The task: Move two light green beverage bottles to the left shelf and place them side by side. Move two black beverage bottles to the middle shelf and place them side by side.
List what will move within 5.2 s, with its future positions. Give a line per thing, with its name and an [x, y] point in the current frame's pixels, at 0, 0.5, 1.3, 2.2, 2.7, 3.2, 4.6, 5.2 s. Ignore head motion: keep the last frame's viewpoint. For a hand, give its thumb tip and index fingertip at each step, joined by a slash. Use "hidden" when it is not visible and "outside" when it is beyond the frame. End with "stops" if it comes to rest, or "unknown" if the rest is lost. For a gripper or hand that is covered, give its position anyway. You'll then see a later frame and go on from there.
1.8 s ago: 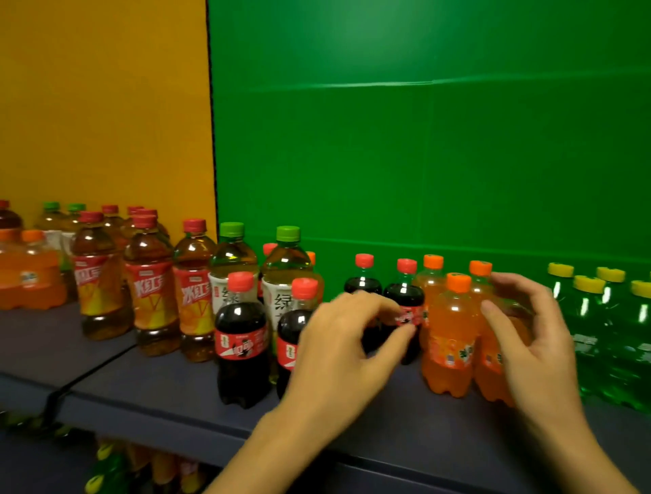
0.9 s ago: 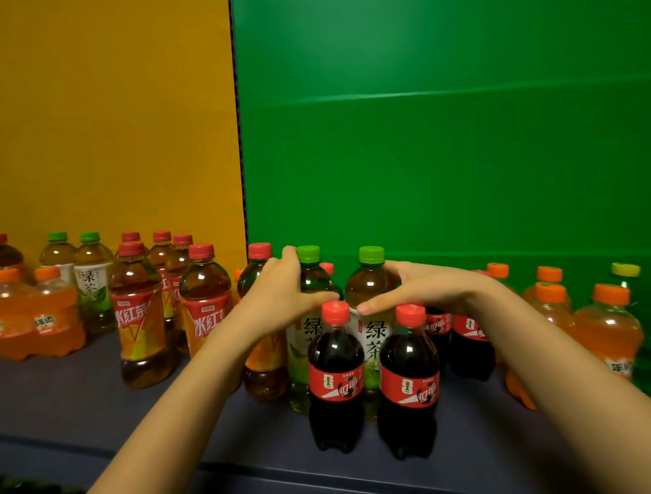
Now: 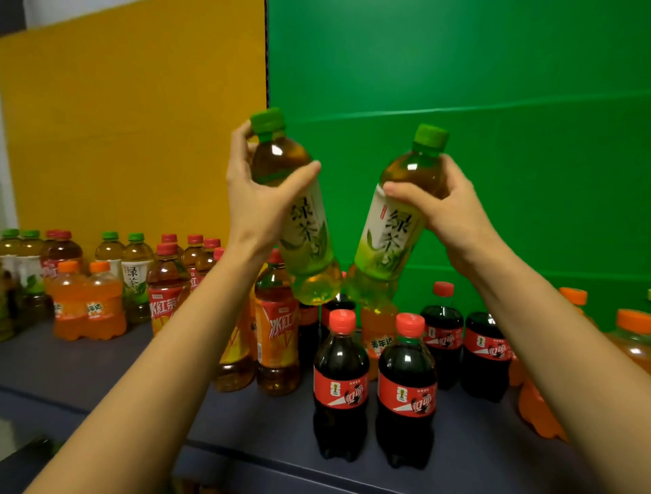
green tea bottle: [293, 209] [109, 235] outside outside outside outside outside outside
green tea bottle: [399, 217] [280, 190] outside outside outside outside [18, 293] [18, 293]
left hand: [319, 165]/[272, 125] [129, 159]/[82, 113] outside outside outside outside outside outside
right hand: [382, 186]/[403, 160] [252, 131]/[280, 104] outside outside outside outside outside outside/[2, 281]

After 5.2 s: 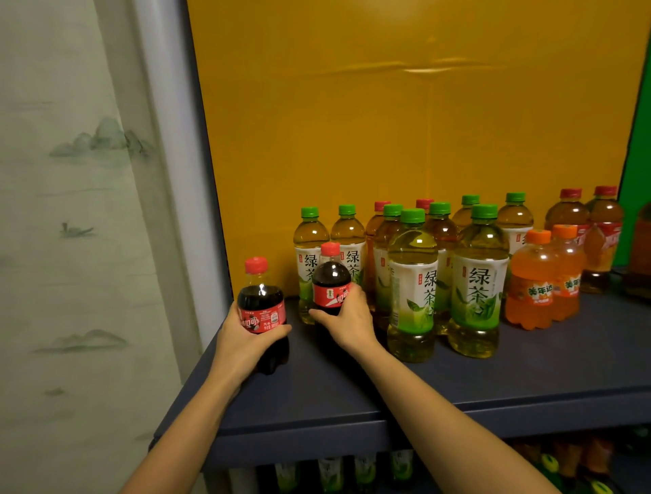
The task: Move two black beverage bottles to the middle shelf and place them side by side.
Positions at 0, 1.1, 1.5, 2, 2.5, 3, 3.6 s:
small cola bottle: [262, 314] outside outside outside outside outside outside
small cola bottle: [332, 291] outside outside outside outside outside outside
left hand: [294, 328]/[267, 297] outside outside outside outside outside outside
right hand: [308, 311]/[341, 283] outside outside outside outside outside outside

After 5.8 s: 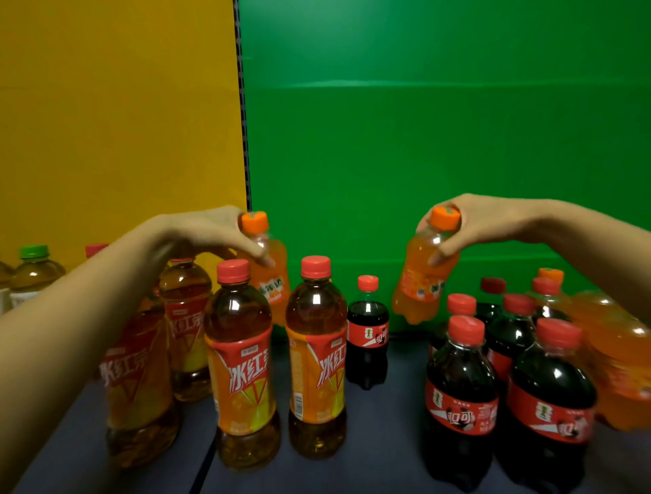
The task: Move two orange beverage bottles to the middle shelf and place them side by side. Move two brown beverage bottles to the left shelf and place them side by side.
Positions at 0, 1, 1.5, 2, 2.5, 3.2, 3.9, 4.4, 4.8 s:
small orange soda bottle: [264, 273] outside outside outside outside outside stops
small orange soda bottle: [427, 267] outside outside outside outside outside stops
red-capped iced tea bottle: [241, 364] [241, 364] [241, 364] [241, 364] [241, 364] [241, 364] [244, 369] [38, 436] outside
red-capped iced tea bottle: [316, 356] [316, 356] [316, 356] [316, 356] [316, 356] [316, 356] [320, 358] [187, 422] outside
left hand: [282, 266]/[273, 252] outside outside outside outside [264, 402]/[216, 370] [279, 389]/[244, 344] [105, 456]/[65, 373] outside
right hand: [430, 272]/[417, 247] outside outside outside outside [438, 415]/[436, 389] [278, 393]/[319, 338] [117, 477]/[179, 384] outside/[16, 361]

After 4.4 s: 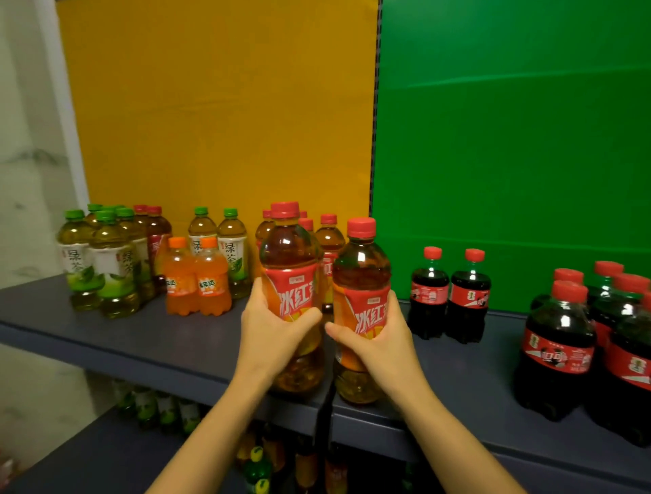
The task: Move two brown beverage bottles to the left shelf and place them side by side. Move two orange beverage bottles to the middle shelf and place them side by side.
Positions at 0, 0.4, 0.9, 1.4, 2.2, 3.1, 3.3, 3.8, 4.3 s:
red-capped iced tea bottle: [292, 297] [201, 291] [215, 280] [231, 273] stops
red-capped iced tea bottle: [360, 310] [256, 293] [256, 284] [269, 278] stops
small orange soda bottle: [180, 276] [180, 276] [180, 276] [180, 276] [180, 276] [116, 278] [120, 275] [207, 358] outside
small orange soda bottle: [212, 276] [212, 276] [212, 276] [212, 276] [207, 275] [202, 293] [197, 306] [409, 454] outside
left hand: [326, 312]/[297, 271] [226, 304]/[205, 269] [233, 295]/[216, 260] [243, 285]/[232, 255] [194, 281]/[176, 248] [145, 278]/[130, 258] [146, 275]/[145, 249] [229, 367]/[258, 324] outside/[573, 450]
right hand: [325, 328]/[357, 287] [218, 303]/[261, 266] [226, 286]/[271, 263] [238, 281]/[283, 264] [179, 274]/[191, 242] [157, 290]/[194, 280] [148, 300]/[189, 286] [344, 424]/[398, 426] outside

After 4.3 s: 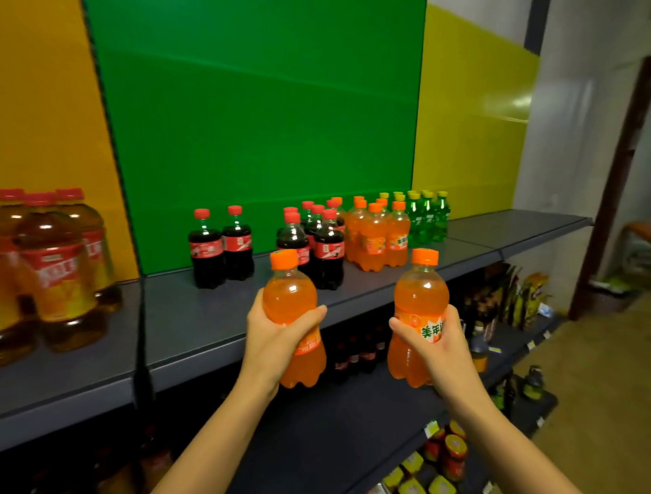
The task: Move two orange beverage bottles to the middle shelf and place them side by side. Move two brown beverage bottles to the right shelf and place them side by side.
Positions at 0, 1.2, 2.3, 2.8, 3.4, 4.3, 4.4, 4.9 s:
small orange soda bottle: [294, 319] [383, 235] [398, 223] hidden hidden hidden hidden hidden
small orange soda bottle: [419, 318] [413, 236] [429, 223] hidden hidden hidden hidden hidden
left hand: [322, 309]/[300, 284] [399, 231]/[362, 222] [358, 255]/[339, 261] outside unknown
right hand: [391, 320]/[411, 303] [398, 241]/[408, 226] [389, 242]/[380, 239] [225, 380]/[209, 380] outside outside outside outside

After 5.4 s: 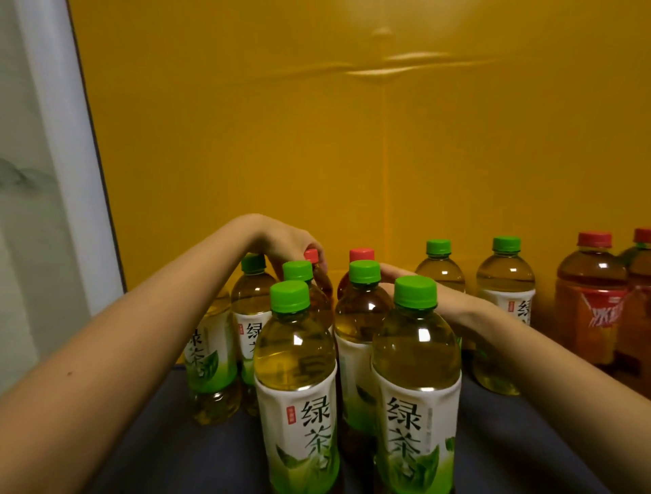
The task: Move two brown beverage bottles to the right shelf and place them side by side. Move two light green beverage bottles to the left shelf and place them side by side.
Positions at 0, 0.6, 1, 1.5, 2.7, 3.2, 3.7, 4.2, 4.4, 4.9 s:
red-capped iced tea bottle: [317, 290] [319, 280] [328, 210] [450, 78] outside outside stops
red-capped iced tea bottle: [356, 292] [366, 278] [403, 209] [640, 94] outside outside outside stops
green tea bottle: [440, 290] [440, 290] [440, 290] [440, 290] [440, 290] [440, 290] [440, 290] [440, 315] [436, 314] [409, 322]
green tea bottle: [505, 311] [505, 311] [505, 311] [505, 311] [505, 311] [505, 311] [505, 311] [504, 313] [500, 312] [466, 320]
left hand: [312, 287]/[325, 272] [315, 287]/[322, 259] [336, 186]/[314, 147] outside outside outside/[637, 368] [486, 375]/[443, 336] [478, 357]/[406, 318] [465, 353]/[418, 324] [433, 359]/[379, 330]
right hand: [362, 293]/[359, 275] [355, 266]/[356, 253] [394, 164]/[400, 149] outside outside outside [518, 382]/[527, 324] [488, 356]/[534, 323] [481, 356]/[523, 327] [446, 362]/[486, 333]

